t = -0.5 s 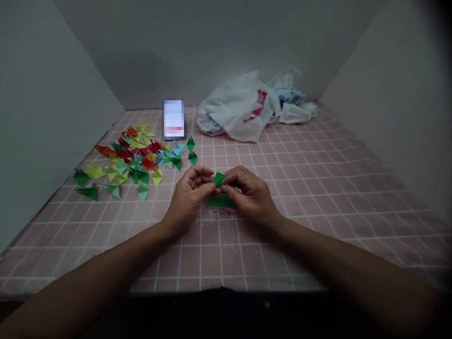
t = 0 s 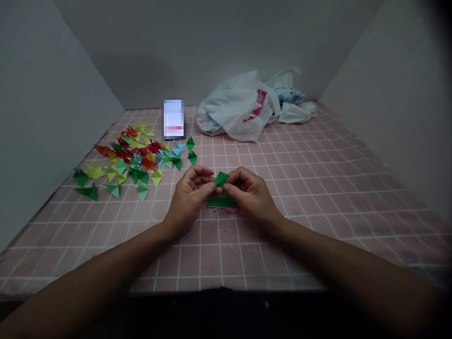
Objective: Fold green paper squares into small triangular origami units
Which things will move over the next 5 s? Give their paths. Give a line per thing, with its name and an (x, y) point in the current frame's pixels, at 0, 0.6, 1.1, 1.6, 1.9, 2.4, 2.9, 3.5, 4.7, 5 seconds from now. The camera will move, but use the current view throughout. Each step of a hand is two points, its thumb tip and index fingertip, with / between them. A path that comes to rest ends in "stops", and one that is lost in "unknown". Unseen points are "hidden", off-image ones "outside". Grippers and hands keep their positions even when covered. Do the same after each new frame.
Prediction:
left hand: (218, 184)/(209, 175) (221, 186)/(219, 182) (220, 184)/(218, 186) (221, 184)/(214, 186) (222, 185)/(214, 187) (222, 185)/(210, 178) (220, 185)/(209, 175) (226, 185)/(221, 186) (222, 184)/(215, 178) (222, 182)/(214, 181)
right hand: (221, 186)/(229, 188) (223, 185)/(230, 186) (222, 185)/(229, 187) (222, 183)/(230, 186) (222, 185)/(230, 187) (221, 183)/(231, 184) (223, 185)/(232, 174) (222, 181)/(228, 183) (222, 180)/(228, 186) (222, 180)/(228, 187)

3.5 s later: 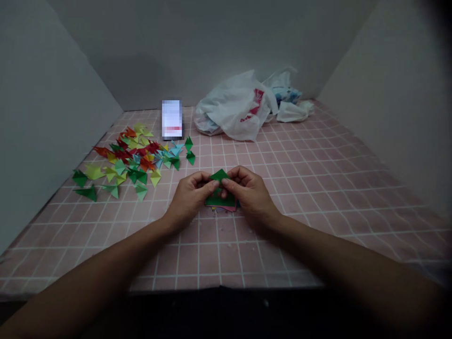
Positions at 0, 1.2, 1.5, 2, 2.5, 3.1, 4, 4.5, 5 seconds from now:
left hand: (223, 184)/(218, 185) (220, 183)/(212, 178) (219, 181)/(212, 180) (219, 182)/(213, 178) (218, 180)/(210, 182) (217, 180)/(206, 182) (216, 181)/(204, 174) (214, 176)/(214, 174) (219, 182)/(212, 178)

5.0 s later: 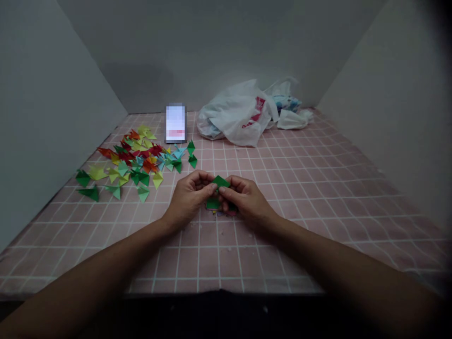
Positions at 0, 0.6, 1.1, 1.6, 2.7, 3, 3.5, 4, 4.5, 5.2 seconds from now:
right hand: (217, 189)/(223, 194) (222, 186)/(228, 189) (222, 184)/(228, 188) (220, 188)/(226, 186) (223, 190)/(225, 189) (223, 190)/(224, 191) (221, 184)/(224, 184) stops

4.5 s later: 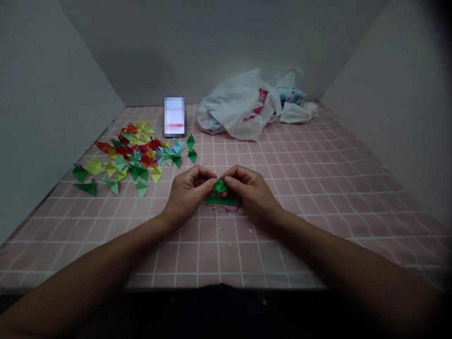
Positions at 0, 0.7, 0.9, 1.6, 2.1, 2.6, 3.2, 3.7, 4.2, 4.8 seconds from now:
left hand: (221, 181)/(215, 180) (220, 184)/(215, 178) (220, 184)/(214, 177) (217, 180)/(207, 172) (220, 181)/(212, 173) (220, 178)/(216, 173) (220, 179)/(211, 179) (220, 180)/(213, 182) stops

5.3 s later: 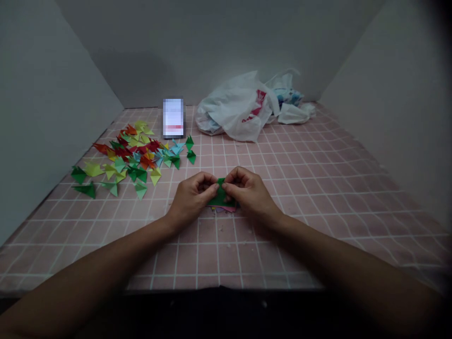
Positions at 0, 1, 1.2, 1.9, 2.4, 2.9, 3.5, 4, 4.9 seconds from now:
right hand: (222, 186)/(229, 186) (221, 180)/(221, 179) (223, 180)/(222, 180) (220, 179)/(224, 187) (219, 182)/(224, 193) (219, 180)/(221, 186) (218, 185)/(226, 187) (227, 182)/(225, 188) (224, 183)/(220, 183)

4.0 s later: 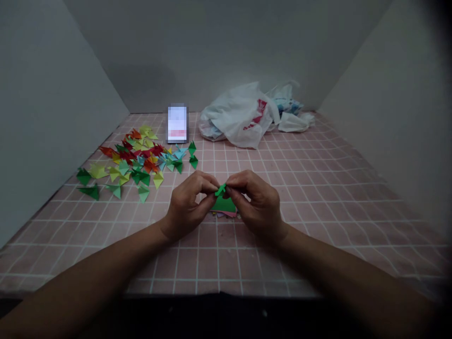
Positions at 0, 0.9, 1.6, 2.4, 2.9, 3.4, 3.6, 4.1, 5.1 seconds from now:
folded green origami piece: (221, 190) (221, 192) (218, 186) (220, 185) (222, 191) (223, 191) (222, 194) (223, 189) (213, 196)
left hand: (217, 192)/(217, 196) (217, 193)/(216, 198) (221, 191)/(218, 193) (224, 190)/(216, 195) (229, 200)/(222, 208) (223, 186)/(216, 200) (222, 189)/(215, 201) (220, 188)/(214, 202) (218, 185)/(211, 192)
right hand: (229, 188)/(227, 194) (226, 188)/(221, 188) (220, 190)/(224, 196) (220, 186)/(227, 195) (222, 185)/(230, 199) (223, 182)/(231, 195) (221, 183)/(229, 194) (226, 177)/(231, 193) (214, 198)/(217, 205)

